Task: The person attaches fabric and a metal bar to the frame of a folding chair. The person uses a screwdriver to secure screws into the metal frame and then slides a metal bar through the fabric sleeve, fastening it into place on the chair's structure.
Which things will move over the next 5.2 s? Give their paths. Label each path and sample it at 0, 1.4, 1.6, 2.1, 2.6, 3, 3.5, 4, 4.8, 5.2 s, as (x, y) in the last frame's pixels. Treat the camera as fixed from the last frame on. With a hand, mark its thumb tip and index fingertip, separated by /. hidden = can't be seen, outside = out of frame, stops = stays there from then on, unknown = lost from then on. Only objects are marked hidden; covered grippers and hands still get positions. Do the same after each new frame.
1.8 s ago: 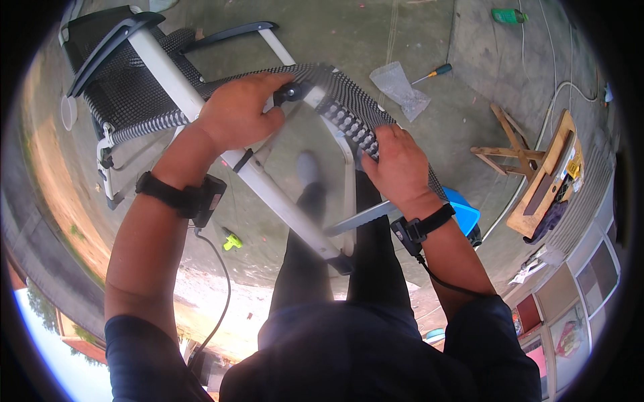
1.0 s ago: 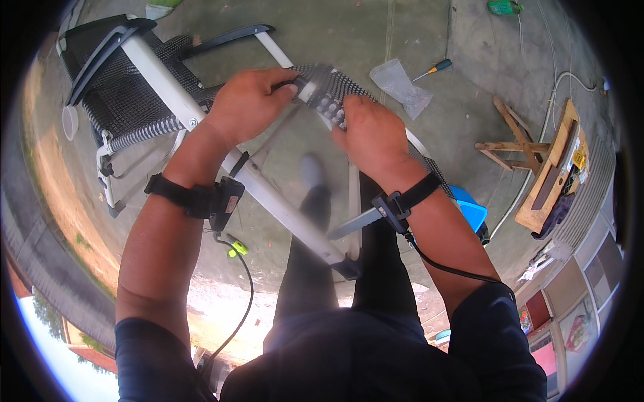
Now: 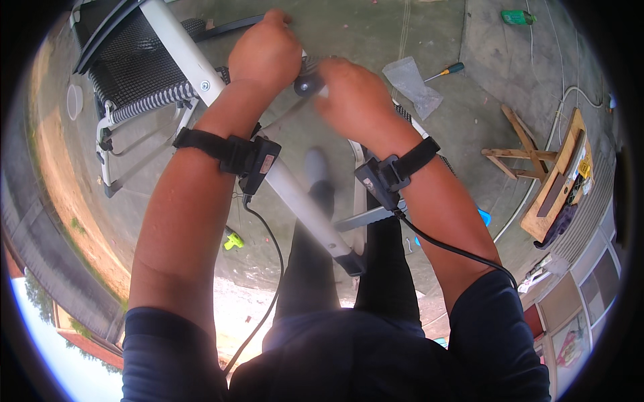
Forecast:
folding mesh lounge chair: (201, 82) (188, 81) (190, 82) (219, 98) (224, 102) (247, 95) (260, 79) (248, 72) (185, 55) (173, 56)
left hand: (280, 29)/(281, 23) (276, 36)/(268, 24) (274, 34)/(269, 22) (280, 43)/(277, 39) (291, 51)/(287, 43) (305, 50)/(304, 42) (319, 36)/(313, 33) (317, 32)/(310, 23) (266, 69)/(269, 42) (252, 73)/(252, 47)
right hand: (328, 96)/(327, 83) (293, 93)/(302, 78) (293, 96)/(302, 82) (322, 106)/(326, 82) (392, 236)/(388, 221) (366, 219)/(355, 212) (382, 216)/(373, 214) (431, 236)/(429, 238) (333, 95)/(338, 58) (312, 85)/(313, 64)

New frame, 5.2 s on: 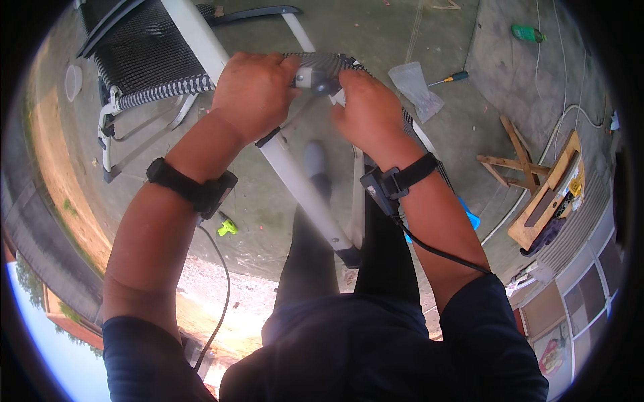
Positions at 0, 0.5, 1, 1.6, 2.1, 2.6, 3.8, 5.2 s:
folding mesh lounge chair: (211, 62) (207, 64) (208, 78) (214, 85) (217, 88) (207, 90) (144, 37) (243, 363)
left hand: (291, 90)/(292, 65) (286, 93)/(288, 67) (287, 104)/(290, 80) (293, 110)/(296, 84) (295, 112)/(297, 87) (285, 109)/(287, 83) outside (151, 370)/(153, 362)
right hand: (342, 107)/(344, 88) (334, 104)/(337, 83) (310, 112)/(327, 95) (316, 119)/(331, 97) (323, 120)/(332, 100) (309, 120)/(320, 97) (346, 208)/(389, 169) (295, 362)/(300, 353)

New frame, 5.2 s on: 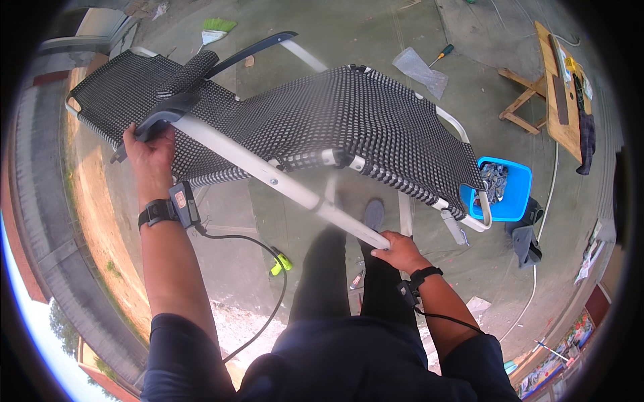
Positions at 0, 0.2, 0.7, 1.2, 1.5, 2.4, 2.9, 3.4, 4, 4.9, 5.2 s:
folding mesh lounge chair: (277, 126) (243, 111) (172, 104) (212, 52) (247, 49) (314, 140) (314, 146) (306, 161) (294, 174) (304, 169) (307, 168)
left hand: (132, 114)/(146, 105) (115, 123)/(130, 112) (105, 114)/(118, 106) (127, 79)/(141, 79) (142, 84)/(159, 87) (215, 172)/(221, 168) (241, 183)/(251, 176) (350, 204)/(350, 202) (343, 214)/(346, 210) (339, 206)/(343, 201) (337, 198)/(341, 196)
right hand: (373, 247)/(380, 232) (362, 239)/(376, 222) (356, 144)/(335, 154) (378, 99)/(359, 112) (394, 102)/(377, 115) (388, 170)/(380, 175) (386, 175)/(380, 179) (384, 192)/(377, 198) (372, 218)/(383, 216) (355, 202)/(354, 197) (358, 200)/(355, 195)

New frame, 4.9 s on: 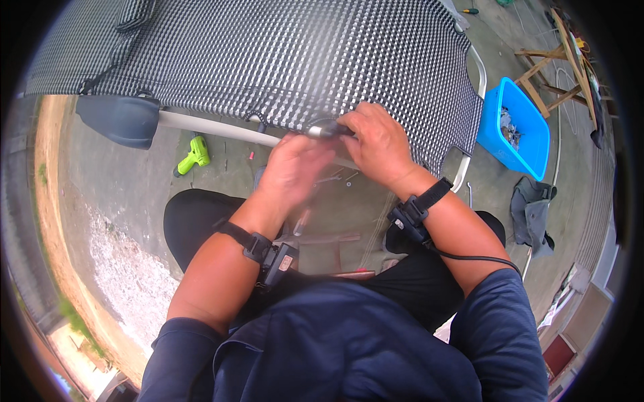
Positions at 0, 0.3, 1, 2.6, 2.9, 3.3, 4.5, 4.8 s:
folding mesh lounge chair: (262, 58) (269, 57) (278, 59) (246, 65) (244, 66) (248, 70) (261, 71) (253, 73)
left hand: (316, 138)/(324, 130) (314, 122)/(322, 121) (321, 123)/(329, 118) (308, 128)/(321, 131) (306, 129)/(320, 137) (308, 127)/(314, 142) (313, 127)/(320, 136) (311, 130)/(319, 140)
right hand: (348, 137)/(347, 128) (353, 135)/(351, 124) (355, 136)/(354, 127) (326, 150)/(332, 132) (324, 151)/(329, 135) (324, 152)/(333, 138) (332, 149)/(343, 140) (325, 151)/(337, 141)

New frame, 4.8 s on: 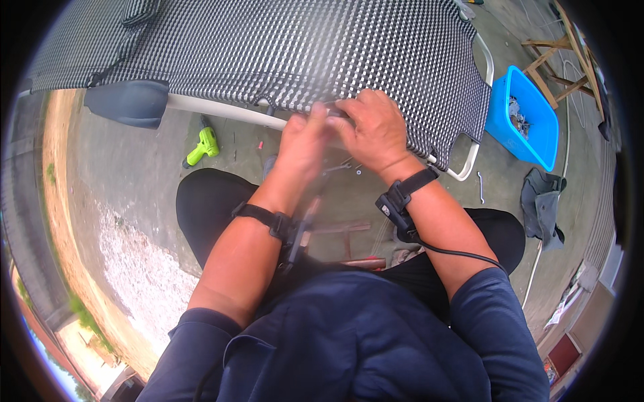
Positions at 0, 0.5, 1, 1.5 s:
folding mesh lounge chair: (262, 50) (266, 50) (281, 40) (300, 35)
left hand: (319, 104)/(328, 114) (318, 102)/(330, 110) (326, 101)/(340, 104) (330, 87)/(342, 92)
right hand: (334, 123)/(345, 114) (334, 123)/(345, 110) (369, 125)/(359, 138) (366, 95)/(355, 94)

